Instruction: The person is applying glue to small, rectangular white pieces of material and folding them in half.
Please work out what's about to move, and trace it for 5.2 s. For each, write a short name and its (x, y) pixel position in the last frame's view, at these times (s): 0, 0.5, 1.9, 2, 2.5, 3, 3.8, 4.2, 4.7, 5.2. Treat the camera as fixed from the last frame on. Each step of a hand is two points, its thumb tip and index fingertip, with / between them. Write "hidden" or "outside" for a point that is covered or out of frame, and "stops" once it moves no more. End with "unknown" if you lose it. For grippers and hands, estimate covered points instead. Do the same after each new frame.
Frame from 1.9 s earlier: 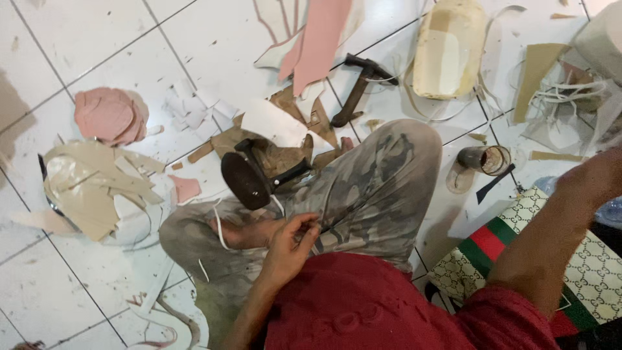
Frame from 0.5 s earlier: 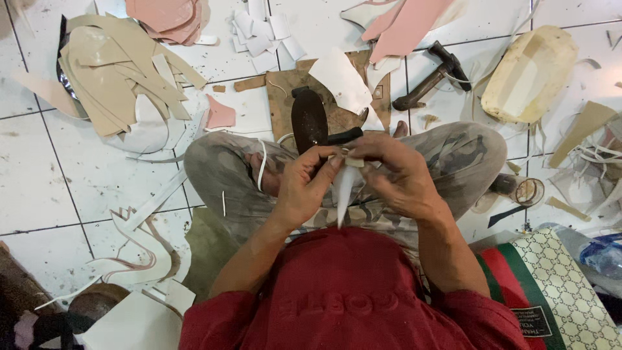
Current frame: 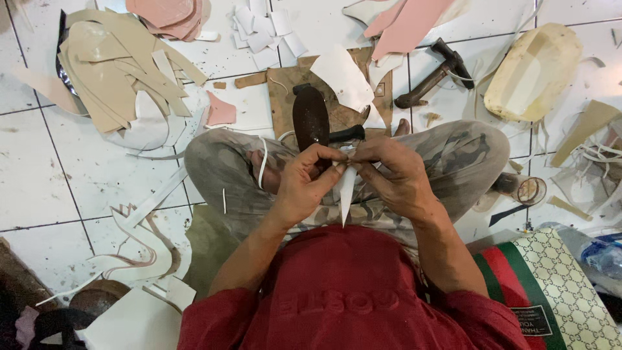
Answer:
small beige glue sponge: (350, 160) (352, 161) (342, 156) (342, 158) (350, 167) (374, 154) (399, 98) (394, 98) stops
long pink-and-white shoe panel: (413, 22) (413, 22) (413, 22) (413, 22) (413, 22) (413, 22) (413, 22) (413, 22) outside outside
pointed white scrap: (346, 192) (339, 189) (345, 179) (345, 180) hidden hidden hidden hidden hidden hidden
left hand: (341, 166)/(345, 157) (337, 161)/(340, 154) (341, 164)/(334, 143) (341, 167)/(337, 146) (343, 173)/(342, 152) (356, 158)/(364, 130) (307, 50)/(299, 44) (364, 28)/(360, 17) (389, 42)/(389, 36) unknown
right hand: (358, 158)/(351, 152) (365, 161)/(346, 147) (355, 160)/(349, 154) (354, 160)/(348, 158) (367, 159)/(352, 148) (372, 158)/(371, 145) (395, 101)/(400, 89) (390, 99)/(389, 95) (387, 102)/(383, 98) (388, 96)/(387, 96)

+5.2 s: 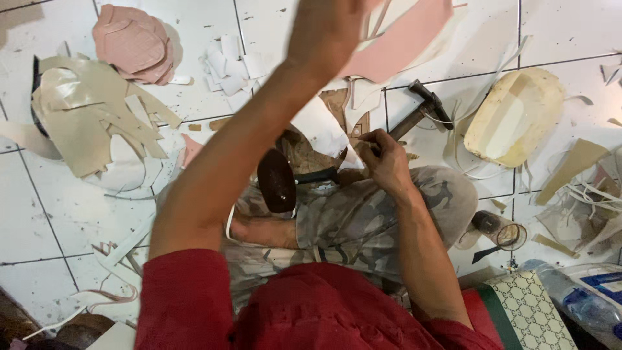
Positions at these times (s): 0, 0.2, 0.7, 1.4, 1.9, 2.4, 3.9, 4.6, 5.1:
small beige glue sponge: (365, 145) (368, 145) (366, 157) (347, 144) (345, 145) (350, 145) hidden hidden hidden
long pink-and-white shoe panel: (345, 34) (279, 32) (262, 191) (265, 168) (268, 166) (268, 166) (268, 166) (294, 158) (289, 169)
pot of amber glue: hidden hidden hidden hidden (314, 167) (332, 158) (322, 155) (331, 140) (332, 144)
right hand: (361, 146)/(361, 144) (366, 148)/(364, 144) (360, 158)/(359, 149) (340, 147)/(343, 139) (341, 146)/(344, 142) (341, 148)/(343, 148) (338, 155)/(335, 148) (331, 153)/(333, 153) (345, 139)/(348, 138)

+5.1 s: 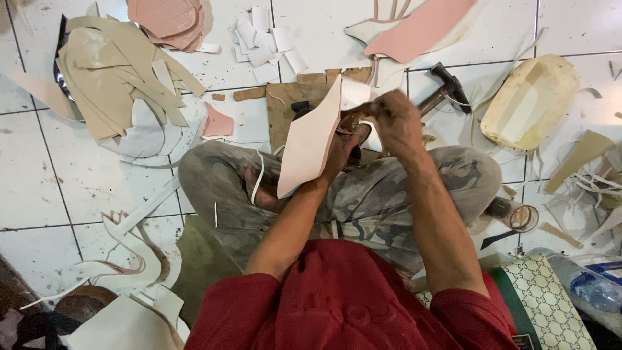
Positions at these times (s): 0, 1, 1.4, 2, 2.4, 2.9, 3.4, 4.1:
small beige glue sponge: hidden hidden hidden (362, 112) (357, 108) (361, 107) (366, 106) (364, 131)
long pink-and-white shoe panel: (309, 141) (301, 143) (312, 143) (284, 165) (281, 179) (287, 175) (286, 177) (296, 182)
white glue pot cover: (355, 95) (432, 89) (427, 69) stops
left hand: (339, 117)/(342, 104) (391, 187)/(375, 153) (316, 117)/(291, 87) (286, 152)/(275, 136) (281, 171)/(272, 159) (290, 175)/(280, 160) (289, 173)/(282, 145) (305, 169)/(303, 134)
right hand: (370, 108)/(373, 108) (460, 85)/(457, 84) (510, 69)/(506, 62) (361, 112)/(358, 107) (355, 109)/(357, 104) (344, 112)/(350, 111) (361, 107)/(362, 101) (357, 131)/(358, 123)

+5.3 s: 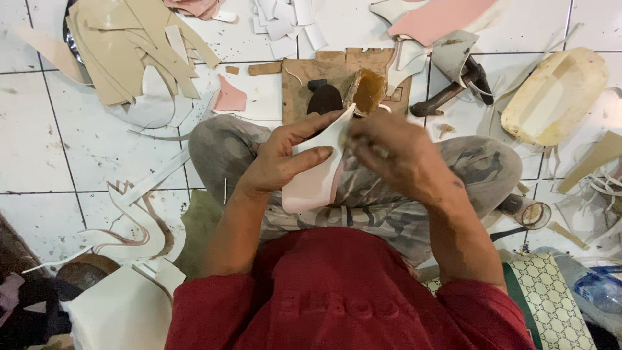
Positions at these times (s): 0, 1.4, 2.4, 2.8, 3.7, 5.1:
small beige glue sponge: (350, 136) (400, 81) (392, 95) (363, 134) (366, 119) (413, 134)
long pink-and-white shoe panel: (316, 167) (316, 164) (303, 69) (324, 74) (330, 71) (308, 22)
left hand: (332, 152)/(343, 110) (328, 150)/(337, 113) (330, 139)/(328, 118) (336, 119)/(332, 97) (344, 130)/(339, 101) (331, 71)/(321, 32)
right hand: (354, 140)/(347, 135) (396, 85)/(397, 84) (392, 101)/(393, 91) (367, 133)/(369, 122) (370, 124)/(369, 119) (407, 136)/(407, 129)

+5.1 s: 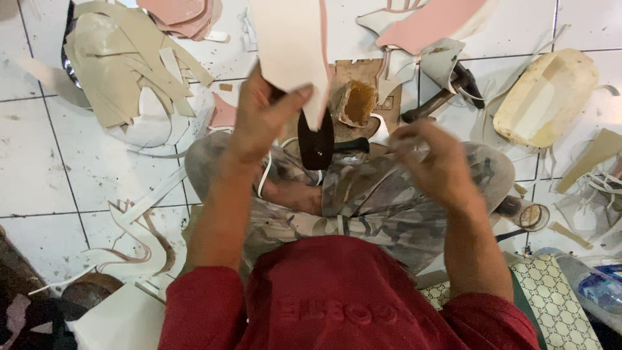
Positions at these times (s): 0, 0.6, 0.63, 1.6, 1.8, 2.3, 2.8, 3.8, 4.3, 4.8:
small beige glue sponge: (400, 146) (444, 88) (443, 87) hidden hidden (374, 105) hidden hidden (337, 162) (323, 169)
long pink-and-white shoe panel: (292, 44) (345, 24) stops
long pink-and-white shoe panel: (431, 24) (431, 24) (431, 24) outside outside (231, 218) (246, 214) (261, 202) (290, 204) (289, 206)
left hand: (313, 92)/(302, 56) (341, 40)/(318, 24) (338, 39)/(317, 22) outside outside (238, 272)/(253, 258) (237, 196)/(212, 178) (257, 168)/(254, 145) (300, 170)/(308, 136) (302, 175)/(315, 139)
right hand: (394, 148)/(395, 141) (440, 83)/(437, 85) (439, 81)/(436, 85) (419, 88)/(419, 91) (416, 89)/(414, 94) (373, 106)/(374, 106) (357, 102)/(360, 102) (369, 123)/(372, 121) (343, 159)/(340, 147) (330, 169)/(324, 164)

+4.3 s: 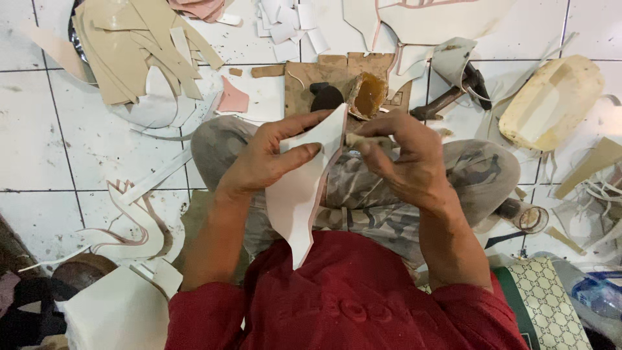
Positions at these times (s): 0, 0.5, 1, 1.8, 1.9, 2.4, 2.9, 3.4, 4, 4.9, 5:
small beige glue sponge: (358, 141) (343, 148) (343, 150) (342, 152) (351, 136) (350, 131) (399, 99) (392, 100) (384, 100) (384, 135) (375, 136)
long pink-and-white shoe panel: (303, 185) (301, 186) (305, 187) (311, 182) (310, 184) (310, 183) (293, 192) (273, 182) (262, 126) (308, 65) (312, 67)
left hand: (320, 147)/(331, 113) (324, 151)/(338, 116) (324, 147)/(336, 113) (324, 145)/(334, 111) (327, 147)/(338, 113) (326, 147)/(337, 113) (294, 168)/(289, 145) (272, 222)/(269, 193) (273, 199)/(258, 152) (328, 133)/(315, 93) (330, 141)/(315, 91)
right hand: (364, 138)/(362, 126) (350, 148)/(346, 142) (346, 152)/(339, 147) (348, 155)/(345, 149) (353, 140)/(350, 133) (351, 140)/(348, 134) (389, 100)/(390, 93) (370, 96)/(373, 96) (382, 100)/(384, 95) (383, 132)/(383, 122) (378, 134)/(378, 123)

